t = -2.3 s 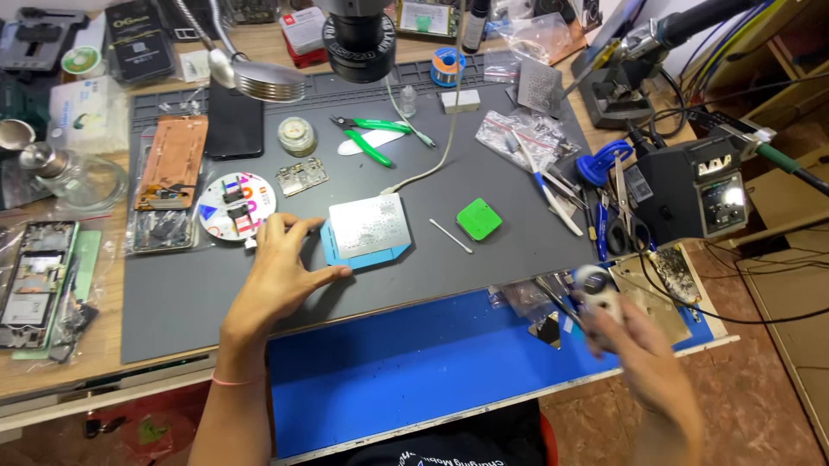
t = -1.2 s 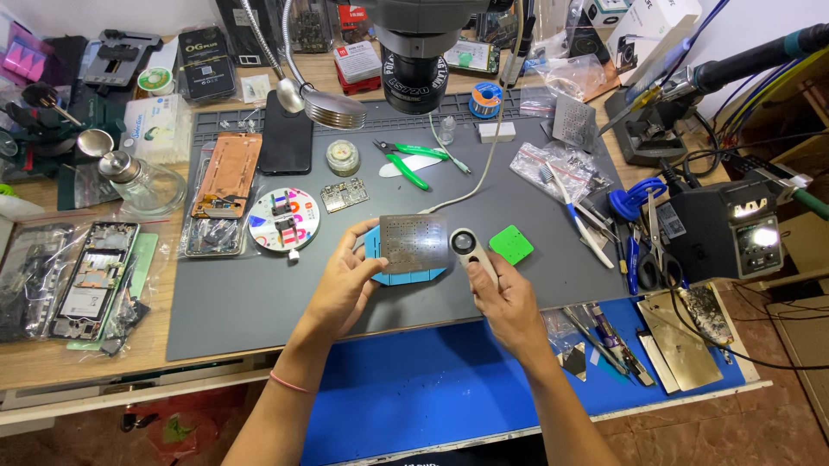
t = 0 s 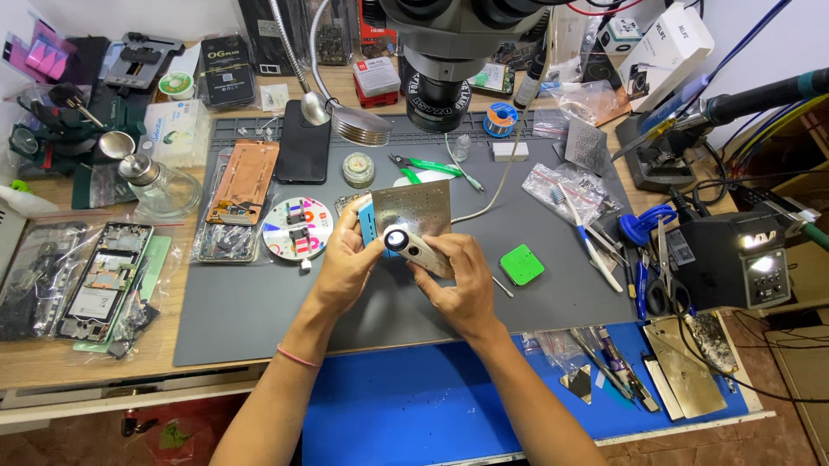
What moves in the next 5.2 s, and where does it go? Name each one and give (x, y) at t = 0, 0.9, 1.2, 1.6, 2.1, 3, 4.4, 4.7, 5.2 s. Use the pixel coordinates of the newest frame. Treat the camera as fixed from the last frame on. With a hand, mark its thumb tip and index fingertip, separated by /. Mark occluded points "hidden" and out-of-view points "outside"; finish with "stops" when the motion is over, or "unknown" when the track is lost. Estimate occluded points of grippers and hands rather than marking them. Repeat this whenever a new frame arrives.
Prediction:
white handheld LED magnifier: (416, 250) (421, 253) (421, 253) (422, 255) (422, 255) (421, 255) (421, 256) (440, 247) (464, 222)
right hand: (413, 260)/(426, 239) (417, 263)/(432, 240) (416, 262)/(431, 240) (416, 263)/(431, 240) (416, 263)/(432, 242) (416, 264)/(431, 242) (415, 265)/(431, 242) (429, 257)/(452, 234) (442, 224)/(458, 233)

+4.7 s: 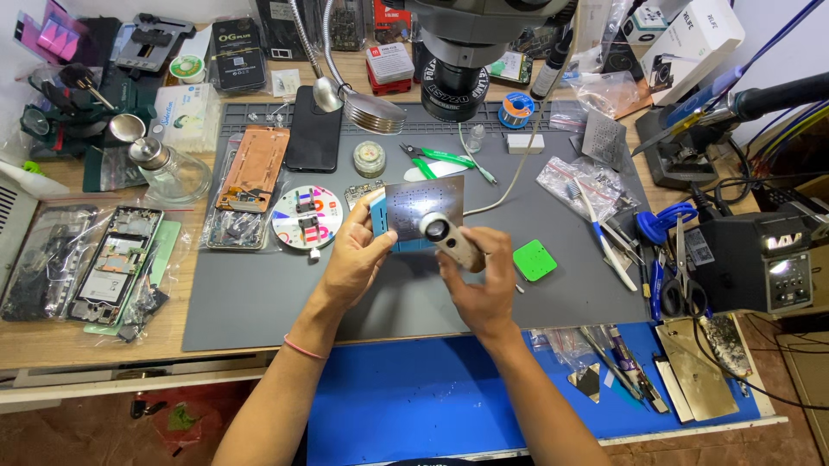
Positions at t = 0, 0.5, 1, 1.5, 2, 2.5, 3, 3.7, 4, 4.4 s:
white handheld LED magnifier: (452, 241) (477, 216) (466, 220) (432, 241) (423, 248) (424, 253) (425, 252) (492, 225) (474, 214) (464, 216)
right hand: (441, 251)/(465, 228) (455, 217)/(471, 227) (445, 221)/(465, 196) (419, 251)/(438, 227) (416, 261)/(430, 237) (415, 264)/(431, 240) (417, 263)/(432, 240) (467, 231)/(479, 216) (449, 218)/(460, 213) (442, 217)/(457, 196)

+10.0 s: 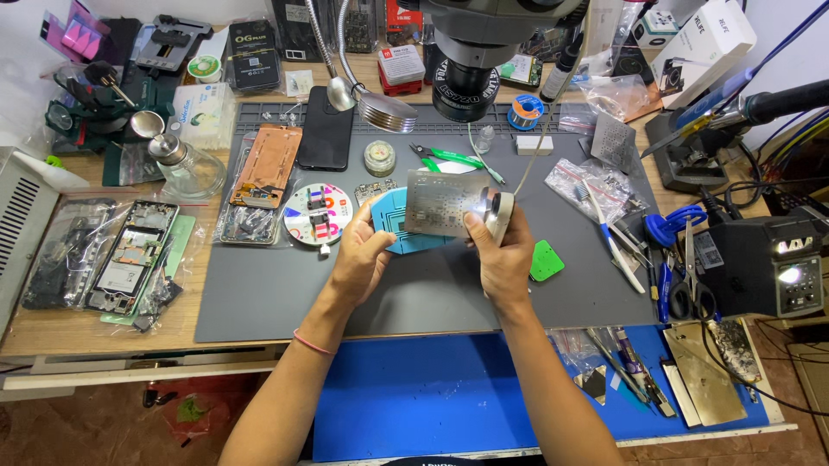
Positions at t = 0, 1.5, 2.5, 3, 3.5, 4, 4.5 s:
perforated metal stencil: (446, 203) (427, 215) stops
white handheld LED magnifier: (497, 217) (479, 224) stops
right hand: (468, 213)/(487, 198) (453, 224)/(470, 206) stops

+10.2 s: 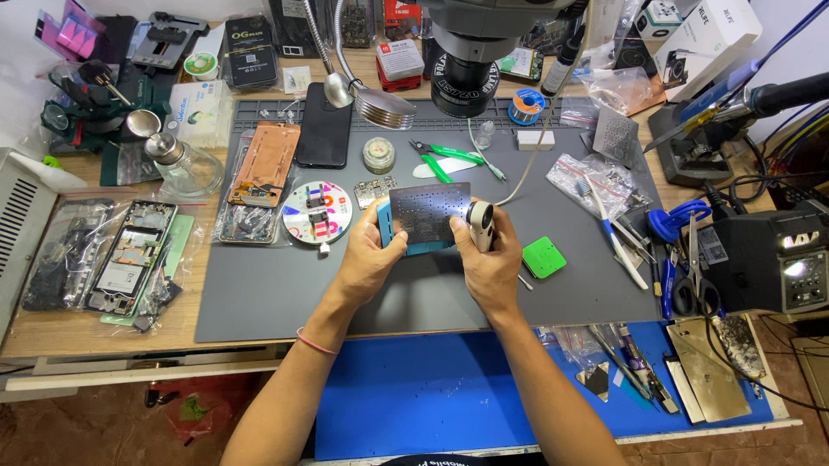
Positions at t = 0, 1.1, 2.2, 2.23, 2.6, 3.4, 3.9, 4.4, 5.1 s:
perforated metal stencil: (430, 212) (430, 212) (428, 213) (428, 213) (430, 212) (430, 211) (429, 212) (428, 213) (416, 200)
left hand: (414, 232)/(408, 191) (412, 237)/(405, 197) (408, 237)/(402, 195) (409, 237)/(402, 195) (414, 234)/(406, 190) (414, 232)/(407, 189) (415, 231)/(406, 187) (411, 231)/(402, 190) (401, 218)/(392, 178)
right hand: (458, 221)/(472, 205) (458, 221)/(473, 204) (455, 222)/(472, 201) (455, 222)/(472, 201) (456, 220)/(473, 201) (456, 222)/(473, 203) (456, 222)/(472, 203) (452, 224)/(469, 206) (469, 216)/(504, 197)

